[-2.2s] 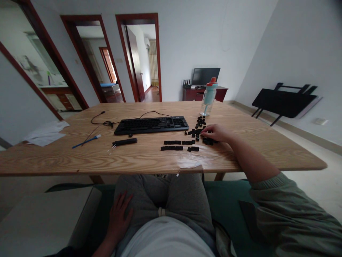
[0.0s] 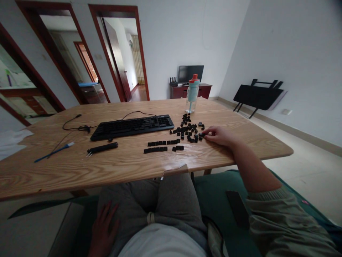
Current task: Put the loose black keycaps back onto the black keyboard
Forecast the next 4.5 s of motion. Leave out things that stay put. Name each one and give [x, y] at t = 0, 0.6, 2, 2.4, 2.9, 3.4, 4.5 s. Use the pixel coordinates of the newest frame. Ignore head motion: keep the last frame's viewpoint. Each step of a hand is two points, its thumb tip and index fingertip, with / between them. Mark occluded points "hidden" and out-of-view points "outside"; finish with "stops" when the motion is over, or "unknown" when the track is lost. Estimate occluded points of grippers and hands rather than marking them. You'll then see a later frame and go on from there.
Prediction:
right hand: [203, 137]/[201, 136] [205, 135]/[203, 132] [198, 137]/[194, 136] [195, 140]/[188, 136] [196, 141]/[191, 138] [195, 140]/[193, 141] [197, 138]/[197, 139]

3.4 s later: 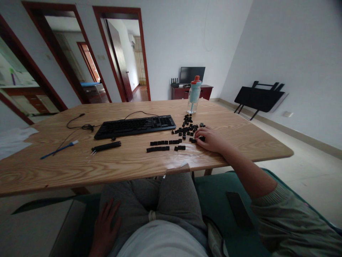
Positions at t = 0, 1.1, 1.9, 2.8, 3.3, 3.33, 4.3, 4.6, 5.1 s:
right hand: [197, 140]/[195, 141] [199, 138]/[199, 139] [200, 141]/[200, 144] [194, 124]/[195, 124] [188, 124]/[188, 124] [188, 123]/[188, 123] [186, 124]/[185, 124] [186, 122]/[186, 123] [188, 121]/[187, 121]

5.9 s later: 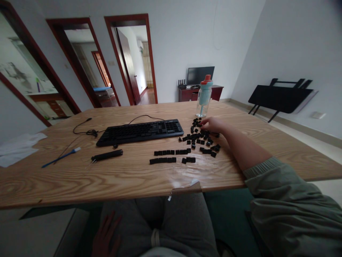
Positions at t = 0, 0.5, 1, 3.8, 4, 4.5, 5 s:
right hand: [201, 128]/[200, 126] [203, 125]/[200, 125] [203, 127]/[202, 129] [197, 126]/[199, 128] [198, 124]/[200, 128] [201, 121]/[203, 126] [201, 126]/[201, 126]

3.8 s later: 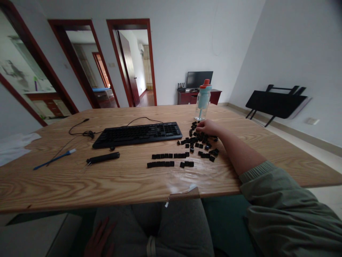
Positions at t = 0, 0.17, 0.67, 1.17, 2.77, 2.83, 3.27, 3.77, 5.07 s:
right hand: [196, 129]/[198, 131] [197, 128]/[199, 131] [200, 125]/[201, 129] [200, 129]/[200, 129] [204, 130]/[204, 131] [205, 130]/[204, 131] [195, 131]/[191, 130] [194, 132]/[193, 131] [196, 130]/[193, 129]

